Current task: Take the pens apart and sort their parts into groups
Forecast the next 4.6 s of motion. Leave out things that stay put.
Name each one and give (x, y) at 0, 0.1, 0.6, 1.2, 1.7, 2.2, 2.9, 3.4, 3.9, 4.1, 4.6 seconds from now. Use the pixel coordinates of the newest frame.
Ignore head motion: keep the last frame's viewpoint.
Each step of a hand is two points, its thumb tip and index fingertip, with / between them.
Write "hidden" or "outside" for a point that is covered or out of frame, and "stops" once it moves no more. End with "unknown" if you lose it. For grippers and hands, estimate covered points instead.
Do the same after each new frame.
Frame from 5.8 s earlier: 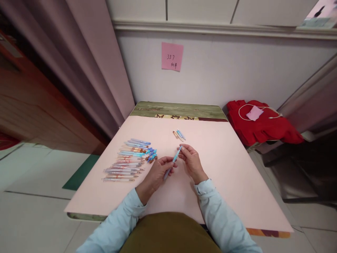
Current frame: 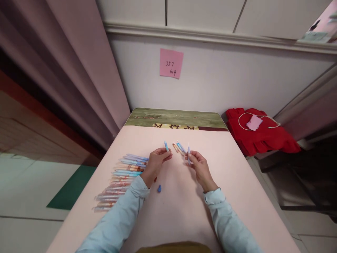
light blue pen barrel with refill: (189, 155) (187, 152) (184, 153) (186, 144) stops
turquoise pen top: (166, 147) (167, 146) (169, 146) (166, 149) (166, 152) (166, 151) (171, 152) (169, 156) (167, 152) (171, 150) (178, 149)
left hand: (172, 151)/(169, 150) (173, 152)/(170, 150) (175, 152)/(172, 150) (172, 154)/(170, 152) (172, 157)/(170, 154) (172, 157)/(170, 155) (176, 158)/(174, 156) (173, 157)/(173, 158) (168, 149)/(167, 152) (174, 146)/(171, 149) (178, 147)/(177, 149)
right hand: (188, 154)/(188, 154) (187, 152)/(187, 152) (183, 152)/(183, 151) (189, 145)/(189, 146) (187, 146)/(186, 147) (183, 153)/(183, 155) (174, 152)/(174, 150) (170, 155)/(172, 156) (175, 152)/(176, 152) (178, 151)/(179, 152) (194, 150)/(192, 153)

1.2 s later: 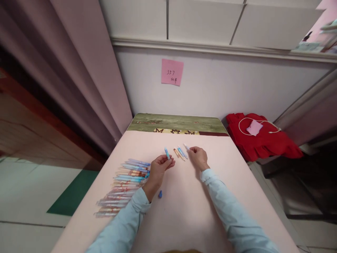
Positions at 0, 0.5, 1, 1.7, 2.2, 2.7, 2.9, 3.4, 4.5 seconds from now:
turquoise pen top: (167, 154) (167, 157) (168, 156) (172, 157) (171, 161) (168, 157) (172, 155) (179, 154) (180, 154)
left hand: (174, 159)/(171, 157) (173, 162)/(171, 159) (173, 162)/(171, 160) (178, 163)/(176, 161) (174, 162)/(174, 163) (170, 154)/(168, 157) (175, 151)/(172, 154) (179, 152)/(178, 154) (139, 189)/(139, 190)
right hand: (190, 150)/(190, 151) (188, 151)/(187, 152) (185, 158)/(185, 159) (176, 158)/(175, 155) (171, 160)/(173, 161) (176, 157)/(177, 157) (179, 156)/(181, 157) (195, 155)/(193, 158) (149, 165)/(150, 164)

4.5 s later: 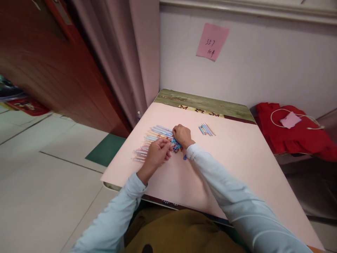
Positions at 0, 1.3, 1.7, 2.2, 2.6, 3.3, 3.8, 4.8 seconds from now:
lavender pen barrel with refill: (164, 129) (219, 142) (213, 141) (212, 139) (213, 140) (213, 130) stops
periwinkle blue pen top: (171, 132) (214, 125) (208, 126) (207, 125) (209, 124) (198, 125) (200, 127) (200, 130)
left hand: (171, 142)/(170, 144) (218, 135)/(221, 136) (215, 133)/(214, 135) (216, 132)/(214, 133) (217, 131)/(215, 133) (205, 130)/(201, 133) (207, 132)/(202, 134) (162, 130)/(159, 131)
right hand: (174, 131)/(174, 132) (220, 143)/(217, 149) (212, 142)/(210, 147) (216, 140)/(209, 144) (215, 143)/(210, 143) unknown

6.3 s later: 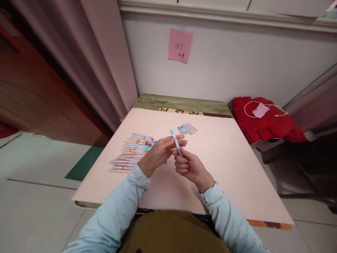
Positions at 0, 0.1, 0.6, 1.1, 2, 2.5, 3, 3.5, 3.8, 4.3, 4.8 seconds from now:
pale blue pen barrel with refill: (178, 148) (181, 149) (182, 141) (184, 144) (179, 138) (184, 137) (183, 137) (200, 127) (194, 124) (196, 127) (196, 127)
pale blue pen top: (173, 134) (175, 134) (176, 129) (177, 126) (171, 124) (171, 121) (174, 117) (171, 126) (172, 128) (174, 134) (173, 143)
left hand: (176, 138)/(182, 138) (178, 138)/(183, 140) (184, 135)/(185, 140) (185, 130)/(184, 135) (178, 125)/(177, 129) (178, 122)/(177, 125) (181, 117)/(181, 121) (177, 127)/(176, 129) (178, 131)/(175, 132) (178, 136)/(176, 135) (177, 144)/(172, 138)
right hand: (180, 147)/(174, 154) (182, 146)/(175, 155) (185, 143)/(178, 152) (185, 139)/(178, 146) (180, 141)/(180, 146) (187, 139)/(185, 145) (183, 138)/(181, 139) (200, 126)/(199, 127) (197, 125)/(197, 124) (201, 140)/(200, 143) (192, 141)/(190, 142)

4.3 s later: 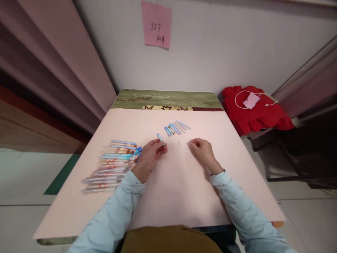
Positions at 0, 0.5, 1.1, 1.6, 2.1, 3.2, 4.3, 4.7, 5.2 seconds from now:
pale blue pen top: (160, 138) (159, 150) (155, 147) (157, 149) (158, 152) (157, 149) (150, 154) (156, 154) (164, 157)
small blue pen end cap: (158, 135) (155, 138) (155, 138) (155, 138) (155, 138) (155, 138) (153, 138) (151, 146) (157, 153)
tiny white pen clicker part: (187, 143) (186, 147) (184, 152) (162, 155) (157, 155) hidden hidden hidden hidden
left hand: (163, 143)/(161, 140) (162, 154)/(156, 144) (157, 152)/(155, 147) (157, 152)/(154, 143) (154, 151)/(153, 153) (152, 150)/(151, 150) (147, 154)/(147, 154) (156, 157)/(155, 156) (165, 163)/(165, 163)
right hand: (189, 143)/(189, 146) (180, 145)/(178, 145) (186, 151)/(185, 152) (165, 156)/(166, 156) (160, 158)/(161, 158) (171, 149)/(170, 149) (156, 137)/(154, 133) (152, 142)/(154, 142) (158, 150)/(158, 150)

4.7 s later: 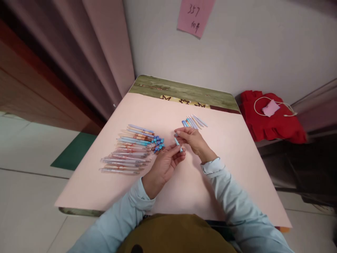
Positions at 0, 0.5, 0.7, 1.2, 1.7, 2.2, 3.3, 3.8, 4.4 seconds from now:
pale blue pen top: (178, 144) (188, 149) (188, 150) (188, 151) (181, 130) (182, 126) stops
small blue pen end cap: (176, 135) (186, 142) (188, 145) (186, 145) (180, 126) hidden hidden hidden hidden
left hand: (181, 146)/(180, 146) (193, 154)/(192, 153) (192, 154)/(191, 152) (190, 145)/(189, 149) (181, 125)/(181, 128) (185, 125)/(183, 127) (130, 136)/(127, 136) (121, 135)/(122, 136) (138, 131)/(145, 131)
right hand: (176, 131)/(176, 132) (187, 140)/(183, 140) (188, 142)/(187, 143) (189, 141)/(187, 142) (187, 131)/(186, 136) (187, 130)/(186, 134) (176, 143)/(175, 146) (150, 133)/(152, 133) (149, 132)/(151, 131)

